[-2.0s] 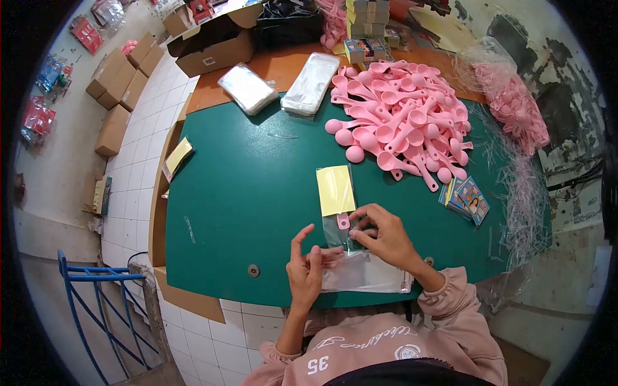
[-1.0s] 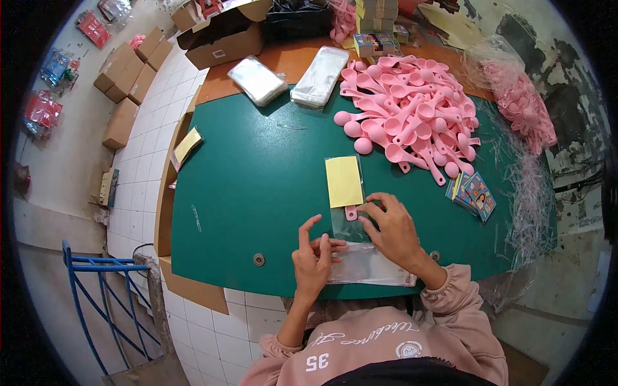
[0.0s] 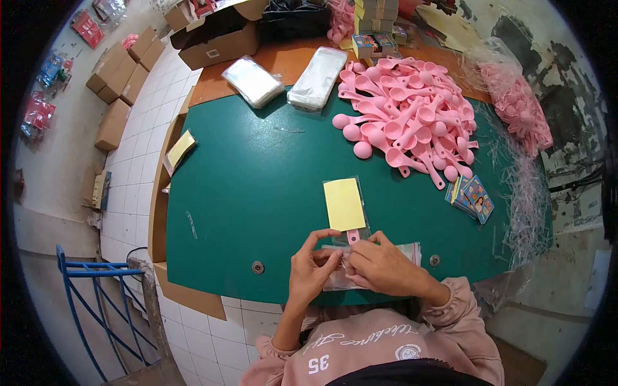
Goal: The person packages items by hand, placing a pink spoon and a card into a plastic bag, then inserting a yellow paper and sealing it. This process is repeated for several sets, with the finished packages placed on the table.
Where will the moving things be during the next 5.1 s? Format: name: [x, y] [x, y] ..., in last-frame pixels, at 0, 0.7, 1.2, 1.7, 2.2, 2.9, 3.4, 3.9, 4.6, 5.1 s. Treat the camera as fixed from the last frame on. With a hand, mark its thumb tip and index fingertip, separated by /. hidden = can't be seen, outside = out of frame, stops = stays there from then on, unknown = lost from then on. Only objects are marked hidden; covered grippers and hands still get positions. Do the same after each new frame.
clear packet with yellow card and pink spoon: [346, 212] [347, 223] [348, 233] [346, 228] [279, 196] [215, 160] stops
pink plastic spoon: [431, 169] [431, 169] [431, 169] [431, 169] [431, 169] [435, 166] [407, 175] [388, 187] [351, 211] [337, 214]
clear plastic bag: hidden hidden hidden hidden [371, 265] [369, 248] [349, 218] [350, 217] [353, 208] [352, 201]
left hand: [338, 251]/[334, 234] [336, 258]/[346, 256] [338, 273]/[337, 266] [338, 258]/[332, 257] [277, 228]/[267, 202] [382, 235]/[380, 226] [365, 189]/[361, 175] [368, 195]/[370, 179] [367, 187]/[376, 198] [350, 172]/[367, 182]
right hand: [350, 279]/[355, 268] [365, 264]/[363, 240] [375, 271]/[376, 262] [371, 251]/[377, 250] [415, 196]/[418, 175] [420, 171]/[418, 160] [423, 170]/[427, 158] [412, 180]/[416, 168] [399, 198]/[386, 184] [484, 199]/[492, 195]

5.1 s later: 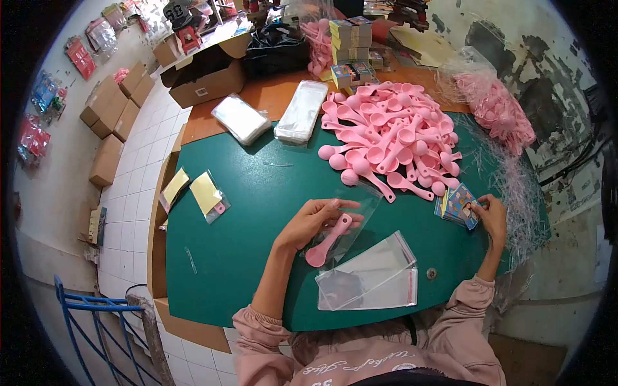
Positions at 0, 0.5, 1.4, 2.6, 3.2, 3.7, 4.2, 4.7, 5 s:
pink plastic spoon: [329, 240] [335, 239] [340, 250] [354, 226] [349, 229] [350, 227] [346, 227] [353, 227] [352, 222]
clear plastic bag: [343, 227] [352, 228] [355, 242] [339, 215] [336, 217] [338, 217] [335, 215] [338, 209] [337, 206]
picture card with yellow back: [465, 206] [415, 185] [370, 234] [337, 202] [334, 207] [333, 204] [333, 205] [337, 204] [336, 201]
left hand: [338, 200]/[355, 207] [356, 202]/[367, 211] [364, 222]/[368, 202] [336, 234]/[316, 204] [332, 244]/[317, 210] [332, 244]/[334, 216] [325, 235]/[333, 234] [337, 244]/[332, 236] [331, 237]/[322, 235]
right hand: [473, 207]/[480, 202] [425, 175]/[422, 165] [375, 227]/[375, 212] [355, 229]/[354, 210] [346, 268]/[346, 257] [432, 213]/[436, 205] [354, 240]/[354, 224] [360, 232]/[360, 227] [358, 219]/[362, 216]

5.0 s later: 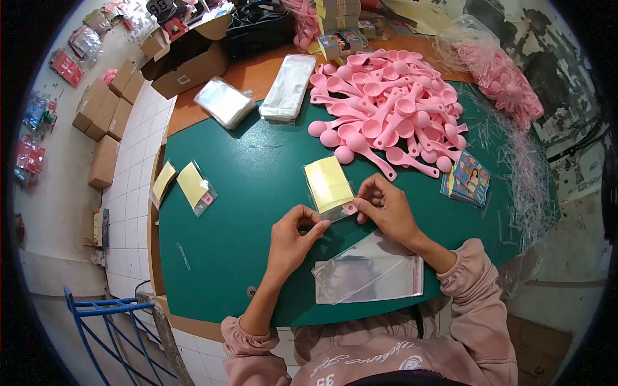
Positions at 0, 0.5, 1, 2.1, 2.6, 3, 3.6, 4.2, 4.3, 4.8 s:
pink plastic spoon: [348, 207] [346, 207] [231, 166] stops
clear plastic bag: [330, 189] [328, 190] [215, 171] stops
picture card with yellow back: [328, 183] [327, 184] [211, 169] stops
pink plastic spoon: [371, 155] [371, 155] [370, 156] [381, 169] [384, 171] [394, 180] [405, 171] [392, 181] [395, 180] [372, 206]
clear plastic bag: hidden [366, 259] [366, 259] [373, 263] [367, 264] [372, 244] [366, 225] [358, 225] [358, 224] [365, 220]
left hand: [326, 224]/[316, 222] [325, 220]/[320, 199] [349, 228]/[344, 207] [385, 244]/[388, 227] [385, 243]/[386, 237] [370, 221]/[367, 206] [361, 208]/[366, 199] [354, 206]/[353, 184] [354, 206]/[354, 185] [360, 212]/[360, 214]
right hand: [355, 202]/[360, 198] [354, 202]/[350, 190] [384, 173]/[384, 159] [397, 157]/[399, 149] [400, 156]/[403, 149] [406, 157]/[408, 152] [421, 152]/[423, 148] [410, 163]/[413, 155] [411, 162]/[414, 154] [390, 175]/[393, 175]

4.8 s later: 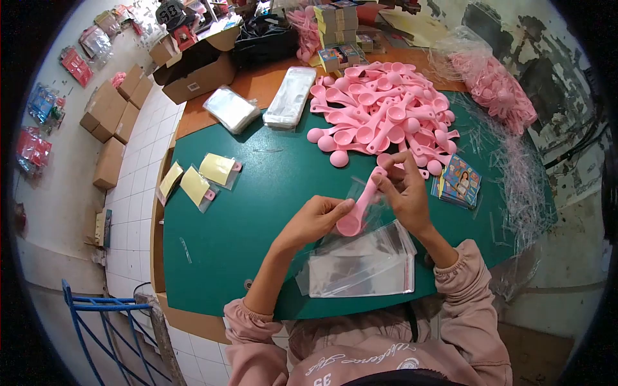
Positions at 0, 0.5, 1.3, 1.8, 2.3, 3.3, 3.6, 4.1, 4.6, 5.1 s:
pink plastic spoon: [363, 203] [318, 205] [328, 219] [347, 218] [346, 183] [328, 208] [328, 213] [330, 209] [340, 196] [337, 199]
clear plastic bag: [355, 214] [324, 191] [341, 203] [356, 210] [351, 180] [312, 196] [312, 202] [312, 197] [321, 192] [316, 184]
picture card with yellow back: [462, 181] [461, 181] [358, 196] [348, 206] [342, 174] [310, 185] [309, 190] [308, 185] [314, 182] [314, 181]
left hand: [352, 209]/[353, 213] [310, 171]/[329, 183] [337, 191]/[339, 194] [324, 222]/[331, 201] [317, 201]/[308, 176] [308, 220]/[304, 192] [311, 225]/[306, 185] [312, 221]/[329, 212] [310, 224]/[309, 206] [316, 215]/[310, 214]
right hand: [377, 173]/[381, 173] [471, 178]/[480, 171] [369, 186]/[371, 174] [362, 202]/[374, 197] [361, 187]/[361, 174] [324, 249]/[323, 238] [345, 257]/[348, 247] [381, 213]/[370, 174] [349, 202]/[350, 196] [338, 197]/[347, 196]

